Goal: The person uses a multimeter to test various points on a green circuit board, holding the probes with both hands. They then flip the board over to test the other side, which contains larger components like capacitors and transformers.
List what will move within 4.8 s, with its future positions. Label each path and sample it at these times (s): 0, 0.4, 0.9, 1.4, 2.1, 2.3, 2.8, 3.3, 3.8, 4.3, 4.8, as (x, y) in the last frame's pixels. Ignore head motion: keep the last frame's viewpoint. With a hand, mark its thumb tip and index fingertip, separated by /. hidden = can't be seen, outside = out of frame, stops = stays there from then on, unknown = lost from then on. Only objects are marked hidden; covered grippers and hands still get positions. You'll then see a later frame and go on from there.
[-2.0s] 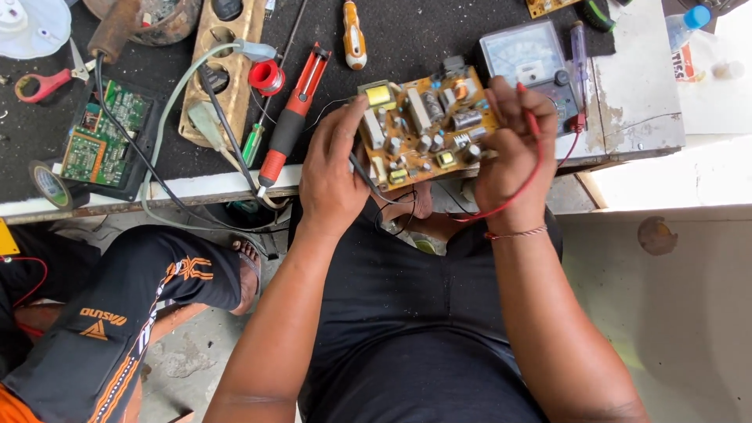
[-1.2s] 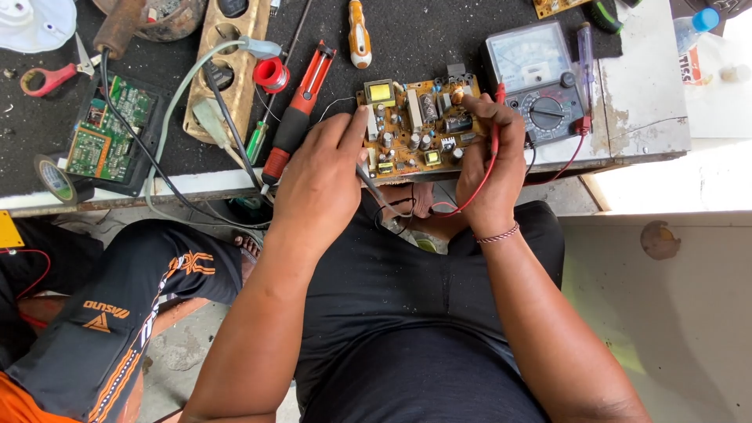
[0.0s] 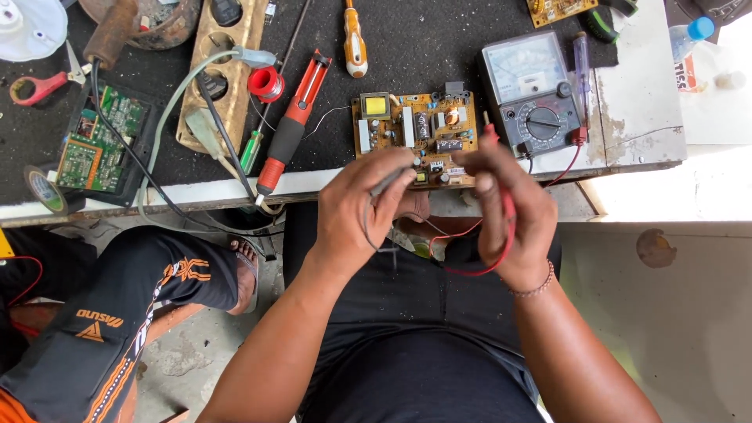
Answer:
red multimeter probe: (496, 159) (459, 174) (453, 169) stops
black multimeter probe: (391, 177) (396, 166) (407, 163) (409, 163) (410, 168) (411, 168) (403, 173) stops
left hand: (407, 177)/(411, 156) (418, 163)/(412, 150) (423, 159)/(419, 146) (425, 155)/(421, 148) (427, 159)/(422, 151) (428, 159)/(423, 151) (424, 157)/(420, 150) stops
right hand: (474, 181)/(470, 145) (454, 176)/(451, 162) (442, 171)/(439, 153) (439, 170)/(437, 150) stops

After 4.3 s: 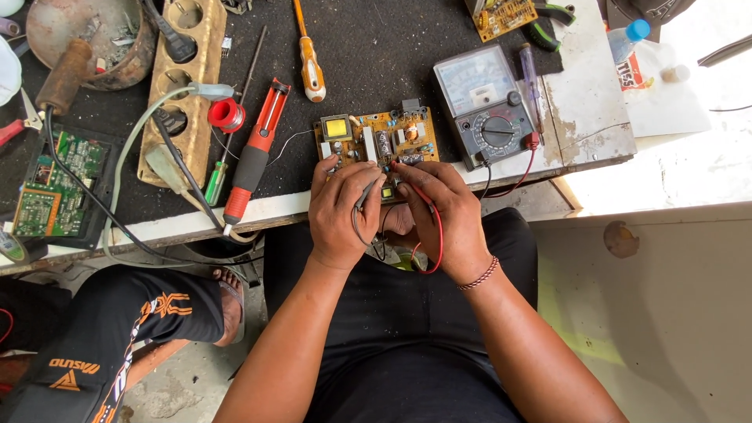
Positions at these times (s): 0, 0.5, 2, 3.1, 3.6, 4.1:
right hand: (402, 185)/(397, 166) (401, 184)/(397, 165) (415, 193)/(415, 181) (404, 191)/(399, 176) stops

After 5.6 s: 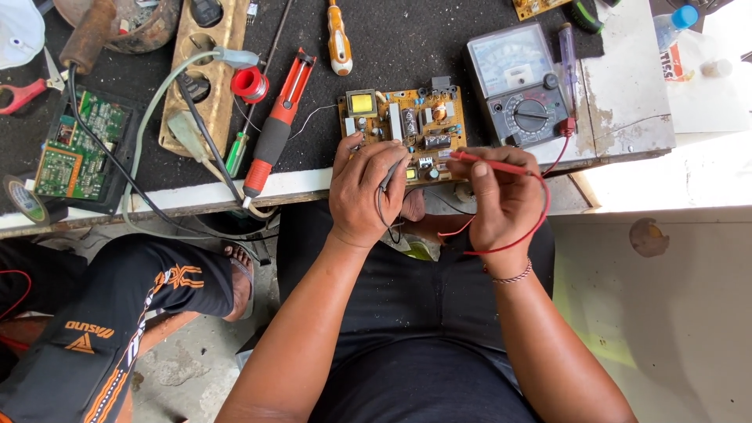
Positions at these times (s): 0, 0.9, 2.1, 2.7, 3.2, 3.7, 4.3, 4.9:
yellow-brown circuit board: (402, 135) (402, 135) (407, 137) (438, 140) (487, 179) (479, 236) (482, 257) (514, 262)
red multimeter probe: (486, 163) (467, 142) (473, 144) hidden hidden (500, 193) (497, 207) (503, 221)
black multimeter probe: (390, 174) (343, 143) (361, 137) (364, 199) (331, 222) (380, 271) (420, 271) (451, 306)
left hand: (409, 157)/(407, 150) (365, 134)/(364, 128) (365, 127)/(342, 122) (374, 170)/(359, 162) (320, 223)/(343, 171) (433, 259)/(436, 231) (473, 273)/(480, 252) (506, 310)/(516, 285)
right hand: (483, 165)/(485, 155) (413, 176)/(445, 148) (420, 181)/(458, 146) (493, 175)/(519, 147) (535, 194)/(548, 133) (527, 240)/(529, 202) (525, 252)/(520, 217) (545, 264)/(525, 226)

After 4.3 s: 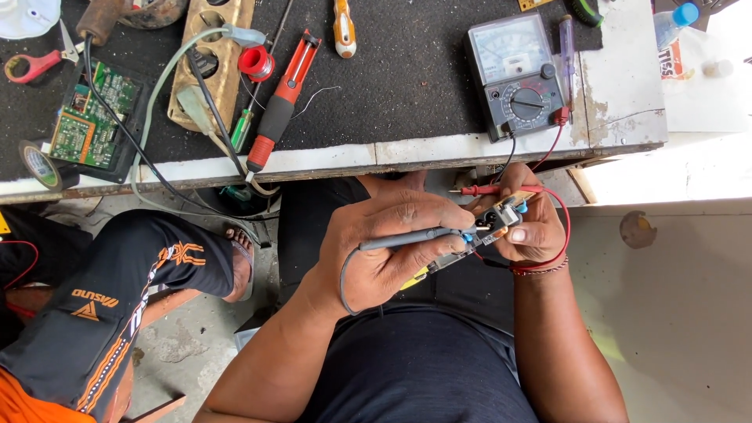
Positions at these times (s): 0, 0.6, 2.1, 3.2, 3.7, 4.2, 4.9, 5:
yellow-brown circuit board: (472, 239) (501, 243) (442, 190) (438, 190) stops
red multimeter probe: (488, 190) (492, 203) (518, 179) hidden hidden hidden hidden hidden
black multimeter probe: (409, 239) (434, 269) (382, 181) (384, 194) (390, 196) (396, 178) (407, 175) (409, 175)
left hand: (457, 241)/(464, 222) (484, 274)/(494, 250) (410, 166)/(416, 148) (398, 173)/(422, 156) (402, 185)/(424, 155) (414, 177)/(414, 157) (414, 178)/(428, 161) (415, 178)/(429, 161)
right hand: (511, 233)/(509, 200) (529, 243)/(513, 209) (459, 174)/(475, 160) (450, 186)/(469, 171) (453, 179)/(471, 165) (466, 170)/(479, 163) stops

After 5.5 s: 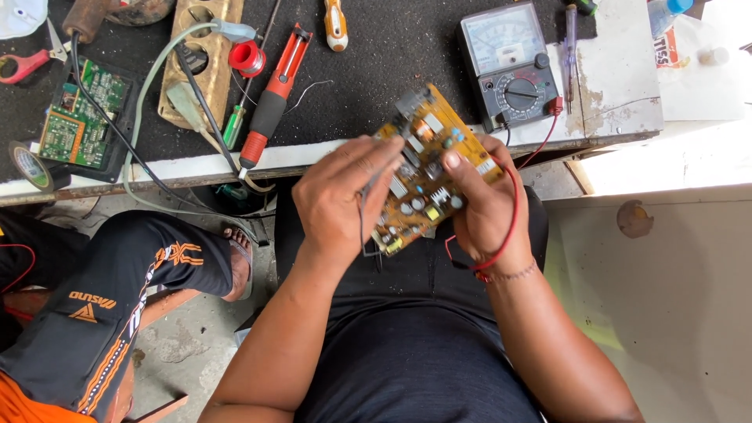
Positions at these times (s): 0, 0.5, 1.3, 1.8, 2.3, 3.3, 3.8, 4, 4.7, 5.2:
yellow-brown circuit board: (422, 168) (391, 137) (381, 138) stops
red multimeter probe: (499, 162) (456, 112) (432, 108) (435, 95) (452, 115) (456, 129) (453, 131) (455, 134) (463, 126) (453, 134)
black multimeter probe: (381, 167) (346, 127) (344, 123) (346, 122) stops
left hand: (391, 158)/(403, 138) (361, 119)/(363, 103) (358, 116)/(360, 100) stops
right hand: (449, 153)/(460, 142) (408, 115)/(421, 105) (420, 114)/(413, 93) (432, 120)/(421, 94) (453, 130)/(444, 111) (447, 123)/(445, 120) (441, 125)/(438, 123) (439, 127)/(436, 126) (446, 122)/(443, 122) (434, 129)/(433, 128)

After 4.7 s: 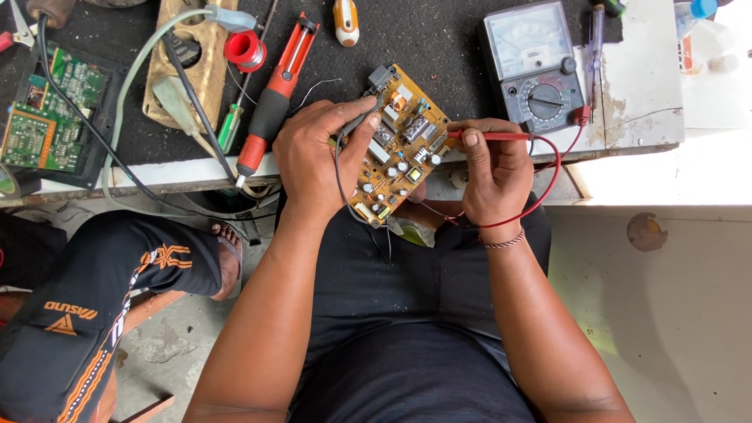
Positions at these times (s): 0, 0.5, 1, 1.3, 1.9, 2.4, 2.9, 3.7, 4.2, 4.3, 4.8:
red multimeter probe: (489, 135) (477, 143) (444, 95) (430, 89) (425, 84) (473, 128) (445, 167) (430, 172) stops
right hand: (471, 130)/(466, 129) (456, 136)/(454, 135) (424, 95)/(427, 87) (412, 86)/(412, 84) (398, 81)/(401, 90) (455, 123)/(458, 112) (421, 162)/(424, 152) (415, 167)/(409, 156) stops

